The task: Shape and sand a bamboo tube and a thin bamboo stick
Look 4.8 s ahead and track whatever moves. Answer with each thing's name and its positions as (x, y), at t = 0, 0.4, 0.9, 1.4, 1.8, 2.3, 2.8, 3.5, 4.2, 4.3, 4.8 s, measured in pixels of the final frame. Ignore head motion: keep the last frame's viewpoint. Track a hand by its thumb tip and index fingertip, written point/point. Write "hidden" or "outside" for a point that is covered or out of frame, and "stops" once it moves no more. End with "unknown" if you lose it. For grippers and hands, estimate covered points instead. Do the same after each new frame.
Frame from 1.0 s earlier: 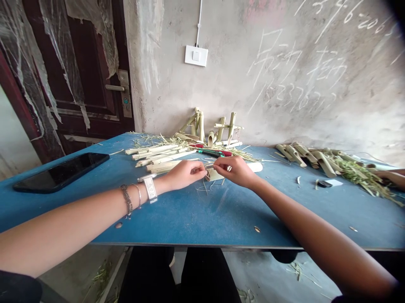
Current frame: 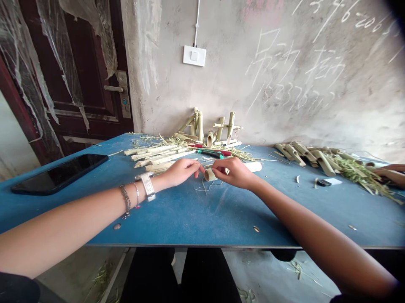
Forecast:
thin bamboo stick: (211, 167) (210, 169) (208, 170) (207, 170) (205, 170) (206, 169) (206, 169) (212, 166) (221, 154) (222, 151) (218, 155)
left hand: (202, 164)/(200, 177) (205, 169)/(203, 180) (208, 175)/(208, 182) (205, 172)/(202, 174) (200, 171)/(197, 175) (205, 169)/(195, 178) (170, 132)/(163, 140) (190, 163)/(187, 166) (191, 168)/(189, 168) (191, 170)/(191, 166) (192, 173)/(192, 168)
right hand: (214, 171)/(216, 177) (212, 172)/(206, 172) (208, 173)/(209, 180) (207, 178)/(208, 181) (205, 178)/(209, 183) (209, 174)/(211, 178) (210, 171)/(212, 175) (214, 165)/(215, 168) (223, 155)/(215, 147) (221, 152)/(216, 156) (215, 158)/(210, 154)

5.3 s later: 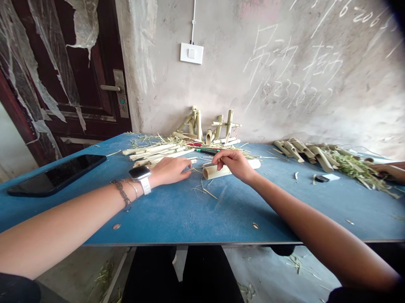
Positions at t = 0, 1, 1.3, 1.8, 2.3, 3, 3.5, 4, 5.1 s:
thin bamboo stick: (218, 161) (206, 168) (206, 165) (203, 167) (202, 166) (202, 168) (206, 163) (205, 169) (230, 142)
left hand: (190, 172)/(190, 168) (206, 171)/(201, 170) (205, 167)/(202, 168) (200, 166)/(199, 169) (200, 167)/(198, 171) (196, 171)/(197, 173) (195, 173)/(196, 174) (202, 179)/(198, 179) (191, 167)/(195, 147)
right hand: (221, 160)/(214, 164) (207, 170)/(209, 179) (207, 168)/(208, 180) (205, 167)/(203, 176) (204, 169)/(204, 174) (204, 164)/(205, 168) (212, 153)/(215, 158) (206, 163)/(208, 167) (234, 142)/(235, 145)

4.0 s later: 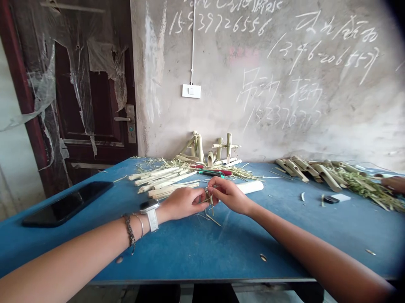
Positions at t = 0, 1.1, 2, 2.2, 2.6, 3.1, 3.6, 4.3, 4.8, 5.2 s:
thick bamboo tube: (240, 189) (240, 189) (240, 189) (240, 189) (238, 196) (235, 193) (234, 193) (234, 191) (232, 192) (238, 192)
thin bamboo stick: (208, 194) (231, 166) hidden hidden hidden hidden hidden hidden hidden hidden
small dark sandpaper piece: hidden (214, 187) (216, 189) (216, 190) (219, 180) (224, 175) (229, 185) (242, 185) (235, 188) (222, 193)
left hand: (206, 204)/(202, 205) (195, 191)/(199, 171) (205, 212)/(219, 212) (206, 213)/(219, 213) (206, 212)/(218, 210) (203, 209)/(216, 199) (202, 207)/(213, 195) stops
right hand: (209, 188)/(211, 192) (234, 165)/(236, 168) (220, 189)/(220, 196) (221, 189)/(215, 193) (225, 185)/(222, 181) (234, 173)/(227, 172) (228, 190)/(231, 190) (243, 195)/(230, 183) (236, 196)/(223, 185) (221, 201)/(209, 186)

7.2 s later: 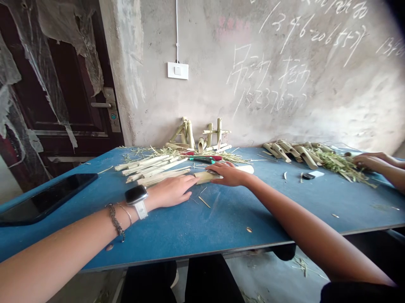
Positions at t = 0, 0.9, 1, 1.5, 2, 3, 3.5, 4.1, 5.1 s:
thick bamboo tube: (221, 174) (222, 174) (223, 174) (218, 174) (215, 170) (205, 179) (207, 177) (210, 175) (218, 164)
small dark sandpaper piece: (213, 173) (208, 174) (206, 176) (211, 171) (217, 167) (210, 174) (213, 171) (204, 174) hidden
left hand: (190, 191)/(202, 180) (191, 190)/(199, 187) (190, 191)/(200, 187) (192, 190)/(210, 178) (193, 186)/(203, 170) (191, 186)/(186, 182) (192, 176)/(191, 179) (182, 176)/(185, 171) (194, 191)/(197, 185)
right hand: (211, 183)/(204, 170) (208, 187)/(200, 171) (207, 188)/(197, 172) (209, 183)/(199, 165) (216, 176)/(208, 164) (209, 182)/(200, 173) (214, 180)/(206, 170) (206, 177)/(197, 167) (200, 176)/(190, 173)

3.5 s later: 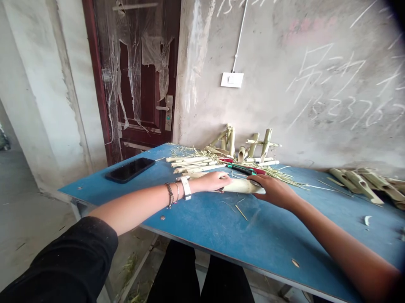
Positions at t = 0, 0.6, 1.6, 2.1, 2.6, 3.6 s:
thick bamboo tube: (249, 187) (253, 185) (264, 177) (267, 172) (269, 173) (255, 181)
small dark sandpaper piece: (254, 183) (245, 183) hidden hidden hidden (270, 173)
left hand: (234, 181)/(231, 185) (223, 179)/(226, 175) (233, 196)/(236, 191) (234, 198)/(238, 188) (235, 199)/(237, 190) (240, 201)/(240, 192)
right hand: (255, 192)/(246, 179) (247, 187)/(239, 174) (241, 184)/(232, 178) (245, 182)/(234, 175) (241, 183)/(232, 179) (272, 170)/(265, 165)

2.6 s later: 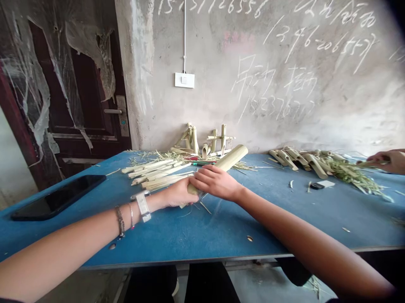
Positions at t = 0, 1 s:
thick bamboo tube: (223, 166) (213, 176)
right hand: (201, 181)/(193, 178) (226, 162)/(219, 158)

